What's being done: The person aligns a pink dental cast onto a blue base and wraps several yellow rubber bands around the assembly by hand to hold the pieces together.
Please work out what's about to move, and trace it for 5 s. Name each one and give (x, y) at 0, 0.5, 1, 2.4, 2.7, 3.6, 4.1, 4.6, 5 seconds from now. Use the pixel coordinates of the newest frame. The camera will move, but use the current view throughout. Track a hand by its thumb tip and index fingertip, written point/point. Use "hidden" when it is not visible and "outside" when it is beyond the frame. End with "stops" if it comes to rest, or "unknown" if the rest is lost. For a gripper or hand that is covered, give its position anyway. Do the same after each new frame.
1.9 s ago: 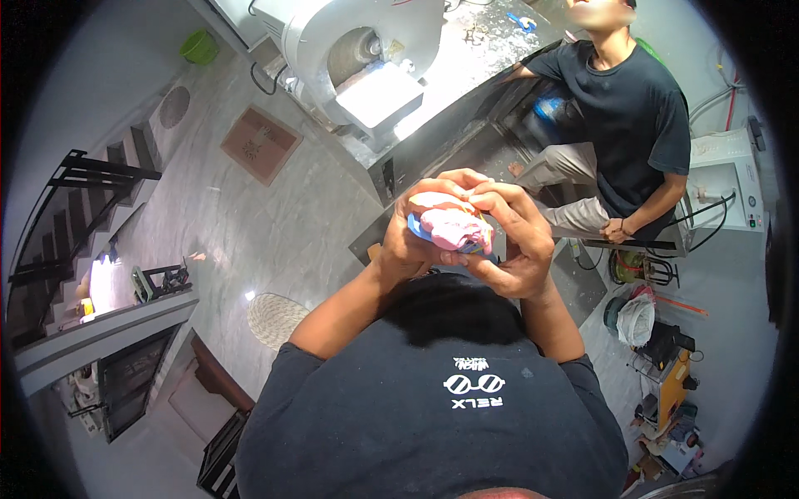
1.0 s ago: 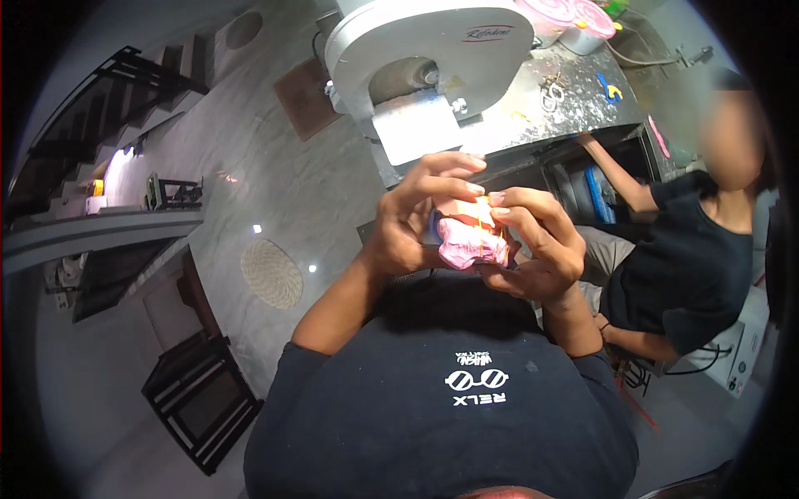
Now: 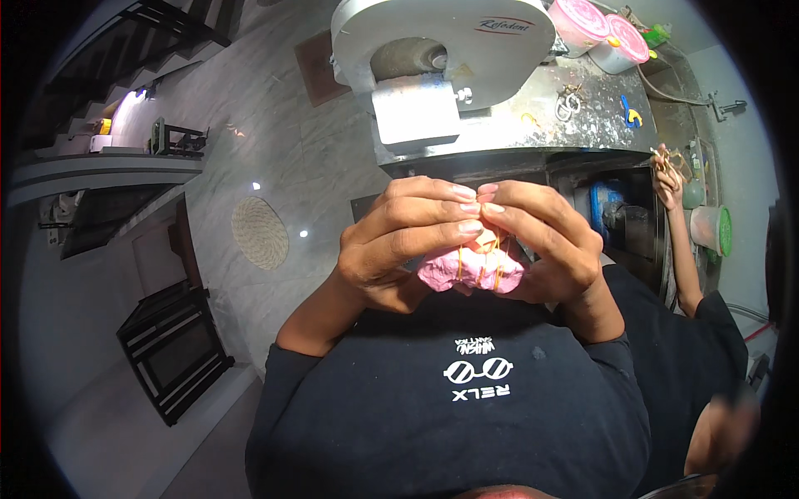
pink dental cast with blue base: (473, 259) (482, 251) (488, 230) (461, 229) (460, 283) (423, 316) (427, 324) (460, 276) (432, 225)
left hand: (467, 264)/(478, 229) (484, 255)/(481, 205) (484, 241)/(481, 194) (467, 256)/(454, 200) (460, 306)/(453, 258) (426, 329)/(418, 293) (430, 341)/(424, 302) (460, 305)/(453, 240) (439, 245)/(424, 205)
right hand: (483, 260)/(487, 207) (494, 249)/(494, 207) (494, 239)/(490, 187) (484, 249)/(463, 193) (479, 292)/(456, 246) (444, 320)/(420, 284) (444, 332)/(426, 293) (468, 297)/(464, 245) (530, 126)/(534, 112)

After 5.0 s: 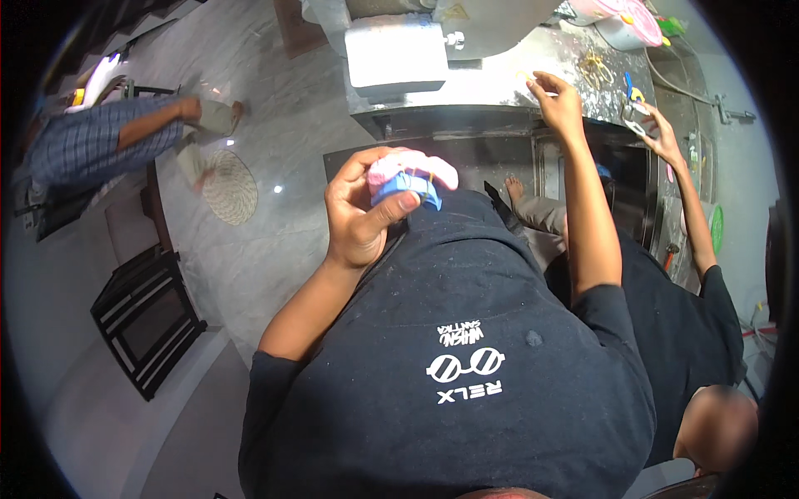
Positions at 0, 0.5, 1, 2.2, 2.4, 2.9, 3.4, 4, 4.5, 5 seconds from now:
pink dental cast with blue base: (411, 178) (363, 164) (376, 144) (407, 218) (402, 235) (375, 228) (338, 102) (341, 51) (359, 65) (366, 39)
yellow rubber band: (528, 77) (521, 75) (573, 97) (392, 173) (384, 214) (384, 207) (337, 193) (319, 189) (396, 180) (335, 234)
left hand: (417, 202)/(402, 155) (345, 171)/(354, 148) (358, 149)/(374, 126) (406, 230)/(401, 190) (395, 241)/(399, 221) (370, 253)/(354, 209) (289, 105)/(334, 58) (278, 55)/(340, 35) (276, 69)/(358, 29) (278, 45)/(360, 3)
right hand: (525, 86)/(531, 73) (521, 70)/(525, 72) (569, 105)/(569, 99) (417, 247)/(413, 169) (404, 259)/(399, 183) (386, 264)/(421, 200) (363, 233)/(397, 227) (454, 245)/(468, 198) (463, 163)/(499, 78) (353, 217)/(469, 88)

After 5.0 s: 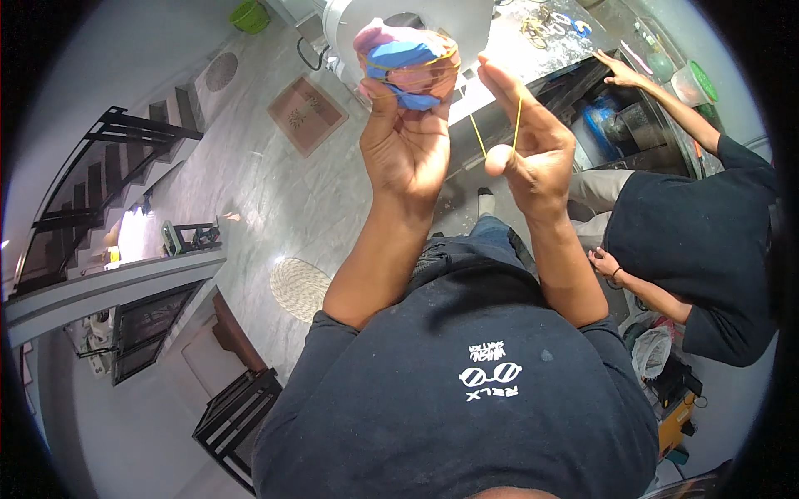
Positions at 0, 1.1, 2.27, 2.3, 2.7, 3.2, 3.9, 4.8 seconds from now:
pink dental cast with blue base: (408, 65) (416, 85) (441, 93) (442, 93) (454, 102) (461, 106) (445, 102) (480, 133)
yellow rubber band: (489, 130) (473, 122) (476, 112) (476, 112) (487, 114) (491, 119) (488, 119) (513, 138)
left hand: (354, 82)/(384, 47) (378, 101)/(395, 65) (426, 108)/(417, 75) (429, 108)/(424, 76) (448, 125)/(441, 82) (455, 116)/(443, 85) (422, 97)/(436, 72) (474, 143)/(478, 108)
right hand: (474, 172)/(489, 67) (429, 158)/(462, 77) (430, 143)/(469, 75) (430, 141)/(470, 75) (439, 130)/(478, 84) (450, 133)/(482, 92) (447, 156)/(481, 84) (493, 167)/(495, 116)

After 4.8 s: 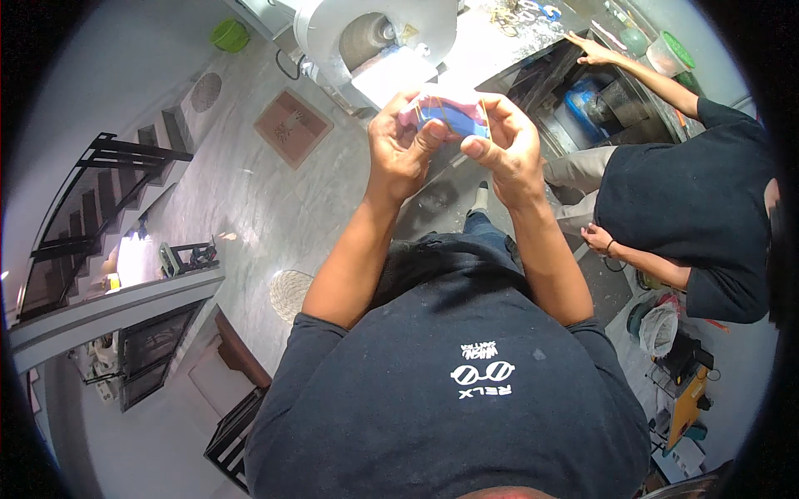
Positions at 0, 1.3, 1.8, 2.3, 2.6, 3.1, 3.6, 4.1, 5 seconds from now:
pink dental cast with blue base: (447, 115) (460, 147) (464, 186) (438, 160) (445, 157) (450, 155) (447, 156) (424, 131) (365, 38)
yellow rubber band: (481, 116) (478, 121) (468, 163) hidden hidden hidden hidden hidden hidden
left hand: (440, 123)/(444, 93) (472, 167)/(474, 124) (466, 204)/(471, 173) (446, 177)/(439, 146) (455, 180)/(444, 141) (460, 180)/(451, 142) (455, 179)/(441, 140) (438, 143)/(417, 118) (340, 48)/(349, 25)
right hand: (462, 144)/(462, 99) (459, 136)/(464, 113) (467, 157)/(461, 164) (457, 171)/(446, 148) (459, 171)/(453, 145) (466, 163)/(459, 144) (471, 157)/(483, 142) (486, 147)/(480, 163) (510, 112)/(480, 105)

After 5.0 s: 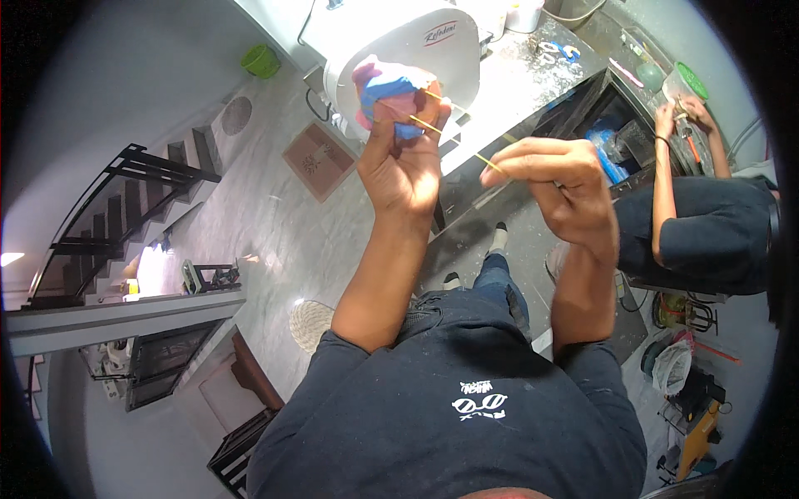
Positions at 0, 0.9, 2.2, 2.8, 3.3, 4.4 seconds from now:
pink dental cast with blue base: (396, 97) (355, 115) (440, 125) (471, 136) (485, 184) (486, 216)
left hand: (371, 111)/(379, 80) (329, 140)/(341, 94) (424, 144)/(437, 98) (484, 150)/(475, 111) (492, 214)/(488, 161) (487, 243)/(479, 195)
right hand: (531, 182)/(503, 177) (495, 178)/(479, 176) (479, 118)/(462, 109) (488, 120)/(495, 100) (494, 141)/(488, 136) (488, 242)/(487, 184)

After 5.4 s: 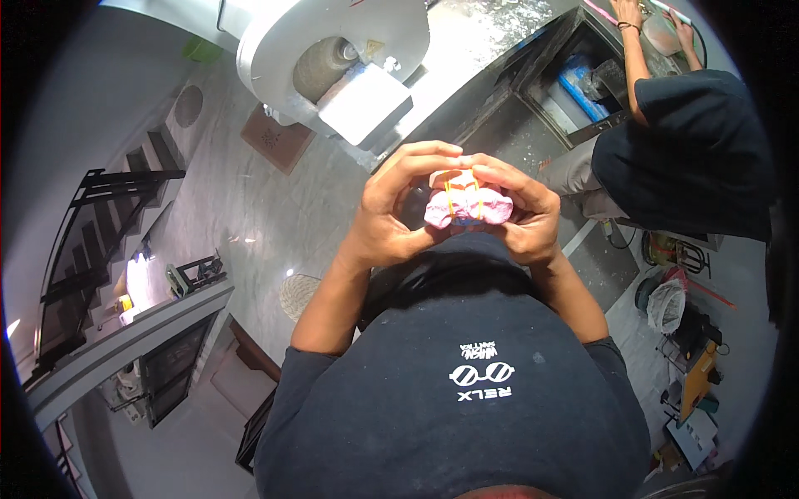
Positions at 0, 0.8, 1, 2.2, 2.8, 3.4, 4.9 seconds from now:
pink dental cast with blue base: (467, 201) (461, 255) (465, 256) (466, 230) (452, 257) (431, 287) (439, 198)
left hand: (461, 227)/(453, 160) (442, 261)/(448, 229) (443, 262)/(451, 231) (458, 256)/(451, 216) (452, 276)/(442, 252) (431, 299)/(426, 283) (425, 221)/(419, 172)
right hand: (474, 224)/(475, 169) (469, 265)/(461, 220) (476, 265)/(465, 220) (472, 258)/(461, 214) (458, 282)/(446, 251) (438, 307)/(430, 285) (453, 221)/(437, 166)

